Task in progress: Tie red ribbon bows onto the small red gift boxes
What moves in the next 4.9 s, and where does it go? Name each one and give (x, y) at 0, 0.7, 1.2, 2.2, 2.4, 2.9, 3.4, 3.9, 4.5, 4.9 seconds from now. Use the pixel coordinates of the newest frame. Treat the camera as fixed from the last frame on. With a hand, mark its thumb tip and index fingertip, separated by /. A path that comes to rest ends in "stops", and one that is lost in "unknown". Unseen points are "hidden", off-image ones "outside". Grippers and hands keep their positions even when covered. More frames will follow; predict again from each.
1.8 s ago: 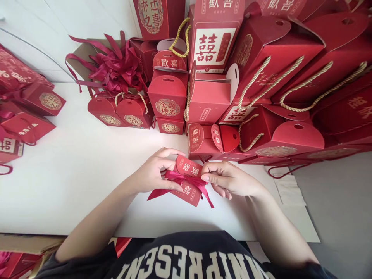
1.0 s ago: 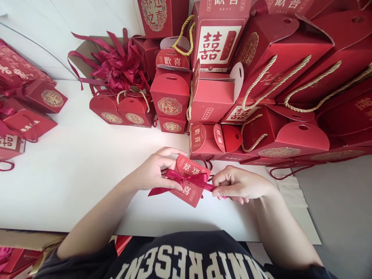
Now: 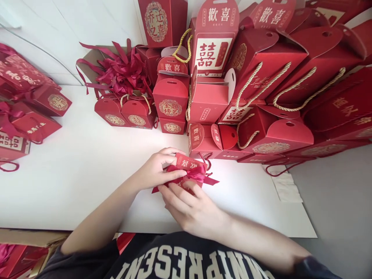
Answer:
small red gift box with cord handle: (187, 170) (189, 167) (187, 174) (186, 174) (186, 176) (185, 180) (184, 180) (185, 184) (183, 184) (189, 183)
red satin ribbon bow: (187, 174) (189, 171) (185, 173) (183, 175) (184, 175) (186, 179) (186, 179) (186, 178) (178, 178) (180, 178)
left hand: (185, 172)/(186, 171) (187, 173)/(183, 175) (187, 181)/(183, 175) (185, 185)/(179, 179) (186, 188)/(177, 181) (182, 190)/(178, 184) (181, 191)/(184, 182) (180, 191)/(176, 185) (180, 190)/(165, 181) (181, 190)/(166, 178)
right hand: (170, 209)/(165, 200) (179, 209)/(168, 211) (199, 182)/(195, 169) (208, 184)/(199, 175) (200, 167)/(196, 164) (196, 181)/(203, 185) (195, 171)/(208, 179) (198, 169)/(200, 176) (184, 179)/(187, 178) (187, 179)/(188, 174)

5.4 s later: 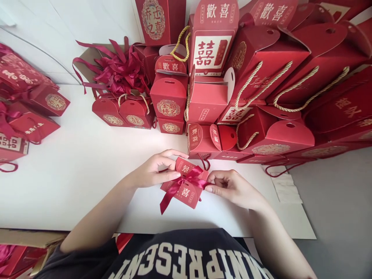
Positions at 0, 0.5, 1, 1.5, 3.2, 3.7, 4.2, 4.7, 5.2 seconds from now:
small red gift box with cord handle: (187, 183) (189, 186) (183, 198) (190, 230) hidden hidden hidden hidden hidden
red satin ribbon bow: (185, 179) (188, 182) (182, 189) (190, 207) outside outside hidden hidden hidden
small red gift box with cord handle: (203, 140) (203, 140) (203, 140) (203, 140) (203, 140) (203, 140) (202, 141) (194, 159) (192, 157)
left hand: (180, 174)/(167, 180) (185, 180)/(174, 179) (173, 204)/(181, 177) (175, 212)/(194, 159) unknown
right hand: (206, 189)/(211, 192) (215, 209)/(220, 222) (210, 214)/(210, 215) (212, 192)/(213, 197) (201, 200)/(201, 203) (201, 199)/(200, 202) (209, 149)/(215, 140) (217, 153)/(213, 155) (198, 164)/(201, 159)

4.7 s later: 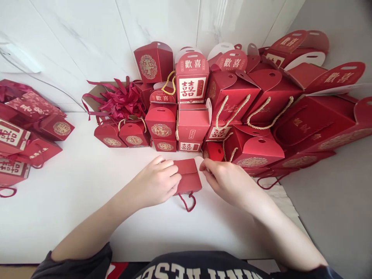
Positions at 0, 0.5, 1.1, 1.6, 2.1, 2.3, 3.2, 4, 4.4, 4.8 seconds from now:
long red satin ribbon: hidden hidden hidden hidden hidden hidden (134, 149) (191, 187) (222, 178) (231, 183)
left hand: (179, 179)/(175, 184) (179, 185)/(177, 165) (177, 193)/(164, 175) (174, 177)/(175, 171) (181, 170)/(191, 163) (173, 152)/(178, 148) (129, 124)/(129, 110) (182, 203)/(179, 199) (176, 203)/(173, 203) (157, 180)/(161, 188)
right hand: (208, 169)/(205, 172) (191, 181)/(194, 176) (206, 192)/(198, 193) (197, 169)/(200, 153) (189, 188)/(185, 160) (209, 175)/(199, 156) (211, 174)/(204, 171) (221, 172)/(213, 158) (278, 151)/(285, 133) unknown

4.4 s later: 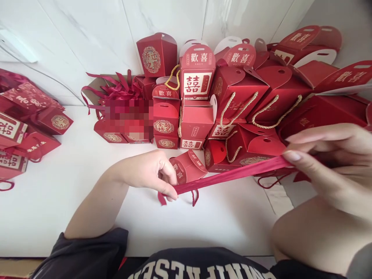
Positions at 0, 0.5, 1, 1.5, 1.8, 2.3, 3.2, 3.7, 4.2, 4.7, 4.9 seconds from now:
small red gift box with cord handle: (188, 168) (188, 168) (188, 168) (185, 170) (182, 169) stops
long red satin ribbon: (227, 176) (237, 181) (193, 176) (214, 173) (209, 165) (205, 162) (201, 161) (179, 156) (174, 153) (172, 156) (171, 156)
left hand: (179, 201)/(176, 201) (160, 177)/(164, 185) (189, 178)/(187, 186) (188, 180)/(188, 164) (182, 178)/(186, 165) (184, 173)/(187, 161) (187, 168)/(189, 162) (177, 157)/(174, 157) (168, 162)/(168, 152) stops

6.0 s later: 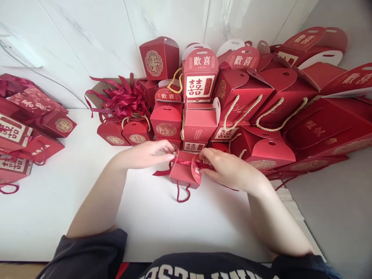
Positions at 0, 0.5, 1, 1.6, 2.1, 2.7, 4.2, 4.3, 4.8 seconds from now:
small red gift box with cord handle: (185, 170) (186, 170) (187, 170) (187, 169) (182, 168) (174, 169) (185, 176) stops
long red satin ribbon: (182, 163) (180, 161) (179, 161) (173, 160) (181, 161) (190, 160) (195, 134) (195, 131) (201, 137)
left hand: (172, 157)/(171, 153) (183, 157)/(169, 163) (183, 157)/(174, 163) (176, 157)/(169, 163) (164, 161)/(151, 165) (154, 152)/(144, 164) (198, 127)/(198, 129) (198, 127)/(198, 134) (205, 136)/(202, 140)
right hand: (203, 168)/(203, 165) (203, 169)/(205, 169) (200, 161)/(201, 162) (206, 169)/(201, 176) (234, 156)/(223, 159) (247, 146)/(233, 148) (198, 135)/(204, 105) (199, 136)/(203, 110) (210, 129)/(210, 134)

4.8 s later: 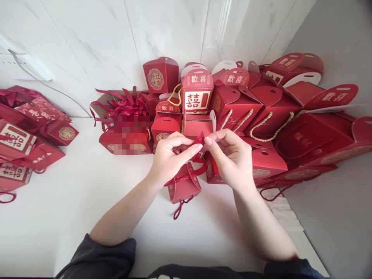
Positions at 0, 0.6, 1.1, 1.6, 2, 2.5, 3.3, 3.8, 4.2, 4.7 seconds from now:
long red satin ribbon: (199, 147) (200, 148) (198, 147) (198, 149) (198, 153) (199, 162) (201, 158) (207, 157) (206, 152) (207, 148)
left hand: (202, 147)/(200, 150) (203, 147)/(202, 148) (202, 146)/(199, 150) (203, 147)/(200, 151) (203, 146)/(198, 153) (204, 147)/(198, 158) (204, 149)/(194, 159) (191, 183)/(202, 152) (185, 206)/(197, 176) (184, 191)/(193, 173)
right hand: (207, 140)/(207, 145) (209, 141)/(210, 147) (206, 143)/(206, 144) (207, 142)/(207, 146) (206, 143)/(205, 146) (207, 143)/(207, 149) (209, 143)/(203, 146) (216, 144)/(217, 147) (223, 139)/(218, 143) (219, 137)/(224, 141)

